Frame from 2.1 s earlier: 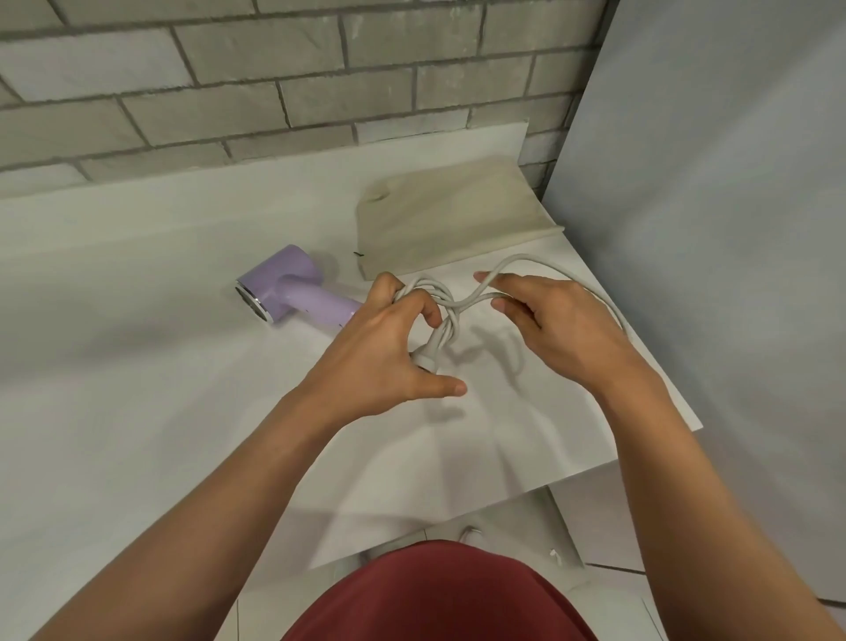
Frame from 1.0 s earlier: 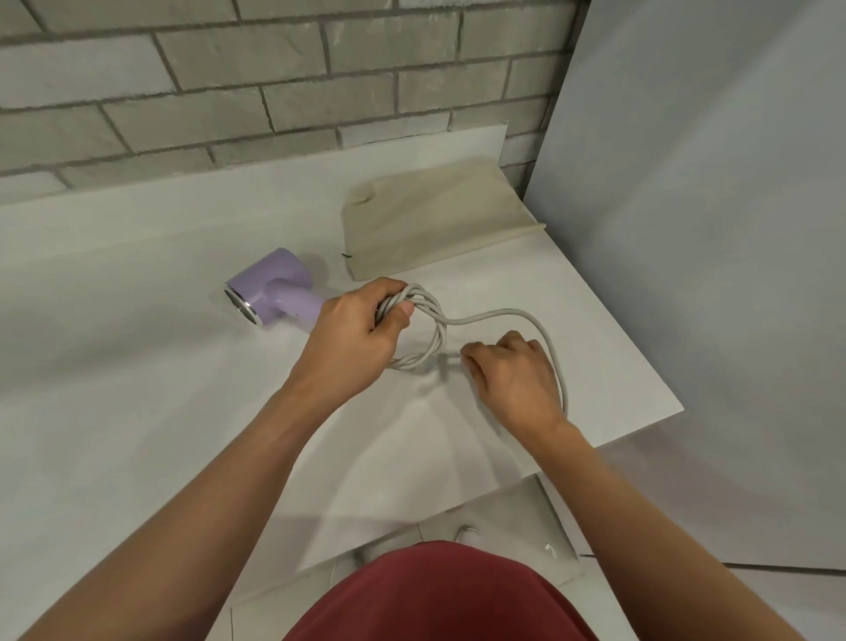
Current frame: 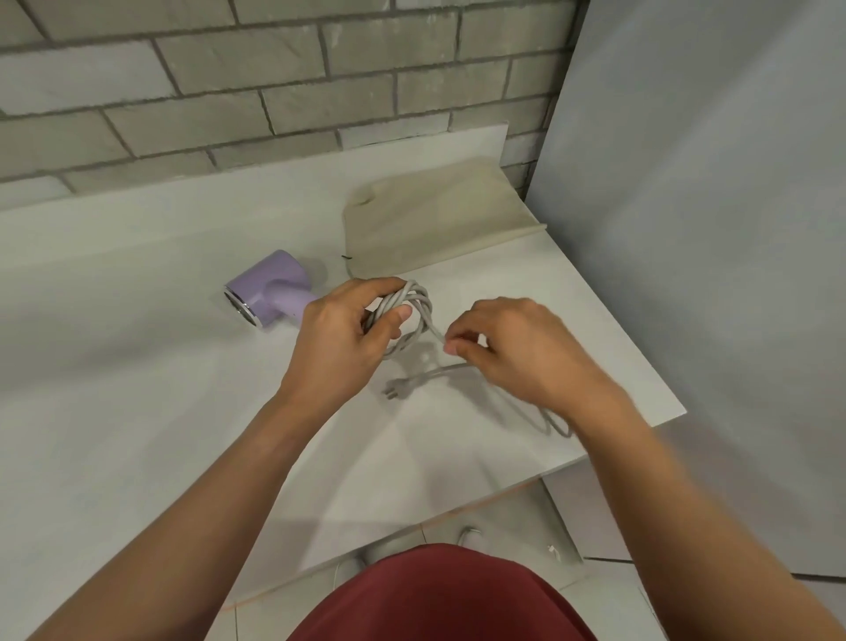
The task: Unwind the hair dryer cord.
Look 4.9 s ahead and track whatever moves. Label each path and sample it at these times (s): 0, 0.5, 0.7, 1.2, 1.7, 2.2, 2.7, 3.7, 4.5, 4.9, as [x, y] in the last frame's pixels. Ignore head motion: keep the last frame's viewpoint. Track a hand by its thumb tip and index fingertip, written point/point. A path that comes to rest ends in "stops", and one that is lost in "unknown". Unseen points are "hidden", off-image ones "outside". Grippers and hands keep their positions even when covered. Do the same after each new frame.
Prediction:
purple hair dryer: [279, 291] [272, 290] [270, 291] [260, 292] [263, 292] [247, 291] [253, 283] [337, 317] [325, 310] [256, 276]
grey hair dryer power cord: [415, 317] [394, 314] [392, 314] [403, 338] [413, 345] [415, 330] [419, 328] [423, 317] stops
left hand: [402, 303]/[402, 284] [392, 305]/[387, 270] [397, 323]/[398, 280] [411, 281]/[414, 292] [385, 281]/[403, 273] [375, 235]/[368, 249] [414, 290]/[416, 288] [385, 203]/[367, 207] [356, 201]/[343, 218] [423, 280]/[431, 263]
right hand: [449, 341]/[447, 340] [415, 316]/[432, 313] [403, 320]/[416, 284] [414, 319]/[406, 310] [422, 325]/[428, 337] [426, 317]/[422, 318] [424, 313]/[420, 317] [426, 301]/[419, 293] [436, 303]/[434, 314] [430, 307]/[425, 309]

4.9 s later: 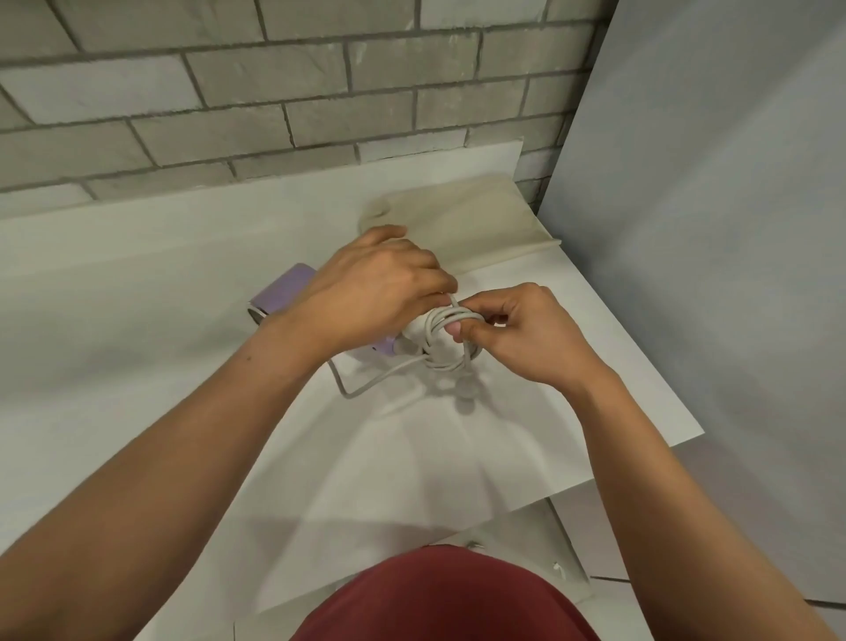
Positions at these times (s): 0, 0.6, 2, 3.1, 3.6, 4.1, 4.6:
purple hair dryer: [283, 289] [357, 330] [300, 313] [246, 313] [252, 305] [251, 309] [244, 299]
grey hair dryer power cord: [447, 336] [449, 340] [411, 360] [343, 385] [357, 368] [345, 384] [356, 385]
left hand: [449, 296]/[455, 279] [379, 231]/[382, 228] [284, 370]/[279, 420] [338, 361]/[340, 354] [347, 349]/[347, 336] [352, 364]/[352, 348] [346, 339]/[350, 357]
right hand: [454, 323]/[448, 325] [456, 326]/[438, 315] [428, 332]/[423, 334] [385, 347]/[382, 336] [403, 367]/[389, 356] [361, 370]/[364, 336] [363, 378]/[373, 371]

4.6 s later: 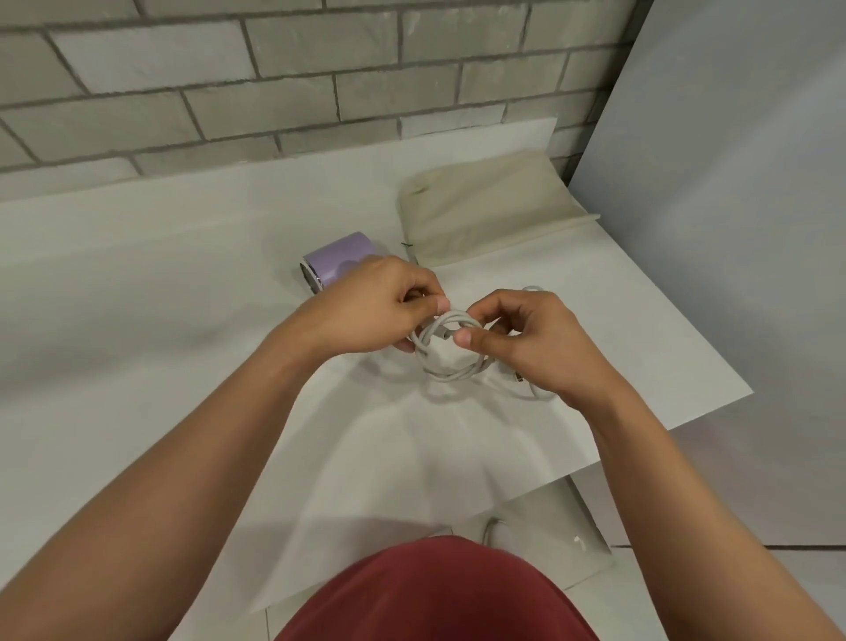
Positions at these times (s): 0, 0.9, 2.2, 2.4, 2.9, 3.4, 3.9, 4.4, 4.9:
purple hair dryer: [340, 260] [340, 262] [411, 286] [429, 296] [433, 284] [372, 247] [416, 269] [449, 288] [420, 278]
grey hair dryer power cord: [449, 344] [458, 336] [470, 318] [477, 323] [490, 309] [489, 312] [493, 291] [496, 304] [491, 300]
left hand: [438, 300]/[442, 317] [446, 292]/[458, 291] [379, 258]/[382, 274] [434, 283]/[447, 229] [428, 241]/[420, 252] [458, 290]/[479, 268] [398, 204]/[409, 193] [462, 274]/[482, 223] [432, 238]/[436, 229]
right hand: [457, 336]/[465, 330] [470, 324]/[474, 324] [483, 335]/[486, 312] [489, 339]/[493, 319] [504, 323]/[508, 300] [498, 328]/[506, 307] [508, 311]/[511, 284] [511, 315]/[509, 296] [515, 312]/[507, 290]

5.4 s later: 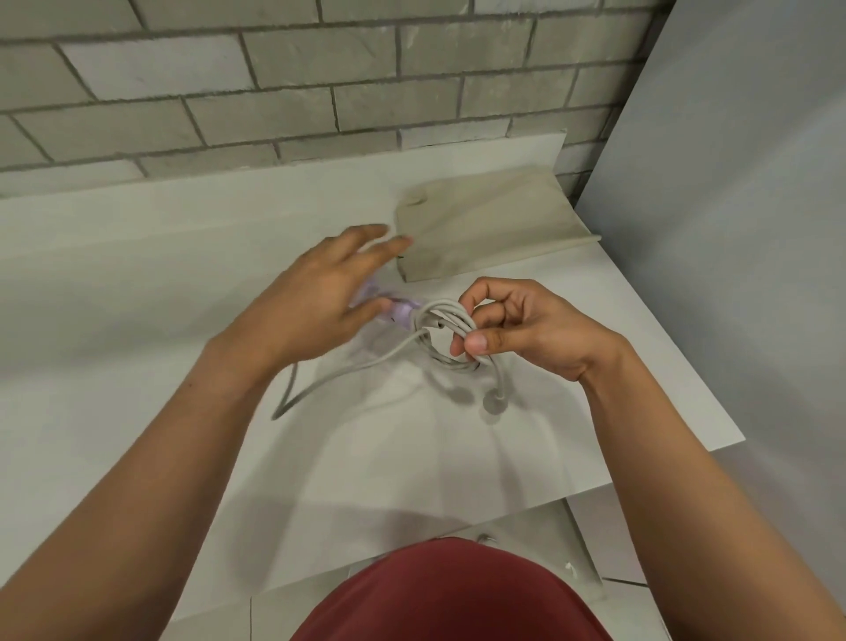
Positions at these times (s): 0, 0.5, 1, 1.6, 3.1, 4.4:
purple hair dryer: [379, 303] [407, 304] [405, 316] [412, 304] [344, 274] [352, 297]
grey hair dryer power cord: [444, 332] [452, 322] [459, 339] [467, 323] [483, 333] [486, 359]
left hand: [387, 293]/[404, 243] [416, 274]/[442, 266] [396, 294]/[419, 264] [413, 263]/[431, 260] [418, 295]/[428, 305] [418, 390]/[404, 342]
right hand: [463, 341]/[461, 321] [475, 327]/[473, 312] [477, 341]/[476, 331] [497, 311]/[483, 313] [502, 312]/[489, 309] [507, 318]/[484, 310]

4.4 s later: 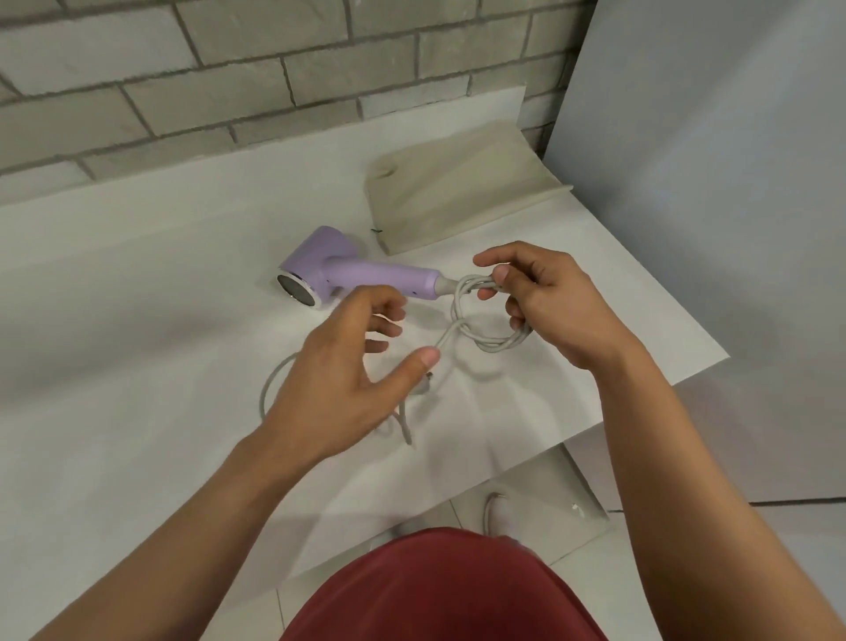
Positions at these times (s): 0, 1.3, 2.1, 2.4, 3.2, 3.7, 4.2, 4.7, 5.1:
grey hair dryer power cord: [486, 313] [456, 309] [461, 306] [454, 311] [483, 268] [494, 251] [491, 278] [507, 264] [490, 262]
left hand: [431, 347]/[408, 303] [414, 321]/[414, 303] [418, 299]/[424, 311] [422, 288]/[431, 302] [452, 259]/[444, 261] [459, 241]/[451, 257] [463, 253]/[462, 263] [469, 254]/[465, 267] [467, 247]/[459, 263]
right hand: [502, 269]/[478, 265] [474, 278]/[455, 270] [489, 258]/[475, 253] [474, 284]/[464, 264] [519, 201]/[517, 194] [562, 194]/[529, 127] [488, 239]/[489, 230] [562, 168]/[571, 157] [531, 228]/[495, 188]

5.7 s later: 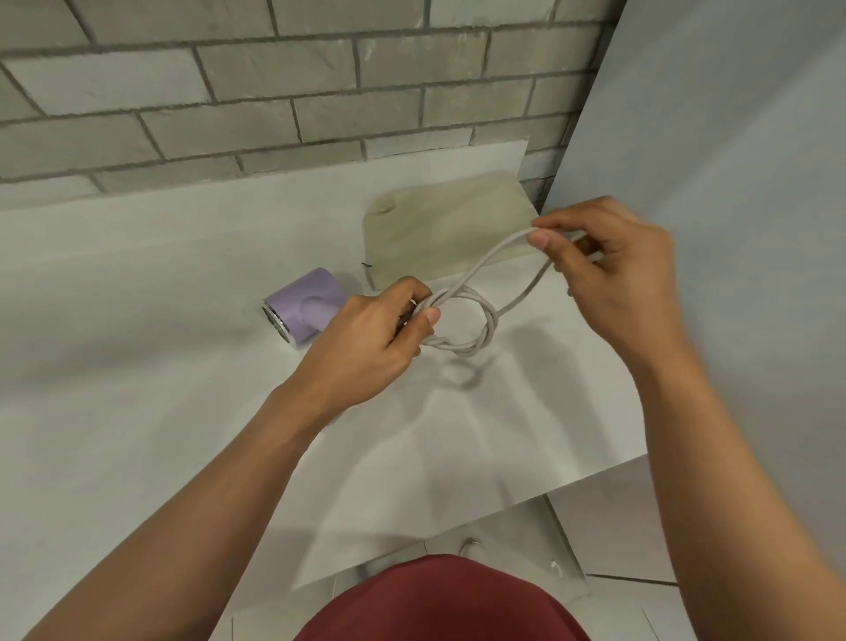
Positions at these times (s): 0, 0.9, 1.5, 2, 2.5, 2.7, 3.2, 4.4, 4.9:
grey hair dryer power cord: [459, 317] [447, 325] [449, 330] [447, 341] [455, 333] [449, 339] [457, 348] [457, 330] [455, 367]
left hand: [433, 309]/[423, 316] [420, 313]/[411, 326] [423, 322]/[414, 332] [425, 331]/[420, 340] [425, 323]/[412, 335] [418, 326]/[408, 342] [430, 341]/[421, 354] [424, 320]/[426, 328] [426, 352]/[423, 353]
right hand: [538, 228]/[535, 224] [508, 237]/[505, 226] [497, 241]/[495, 229] [456, 325]/[447, 301] [509, 244]/[508, 238] [532, 234]/[530, 226] [465, 311]/[457, 302] [518, 281]/[520, 287] [555, 229]/[554, 229]

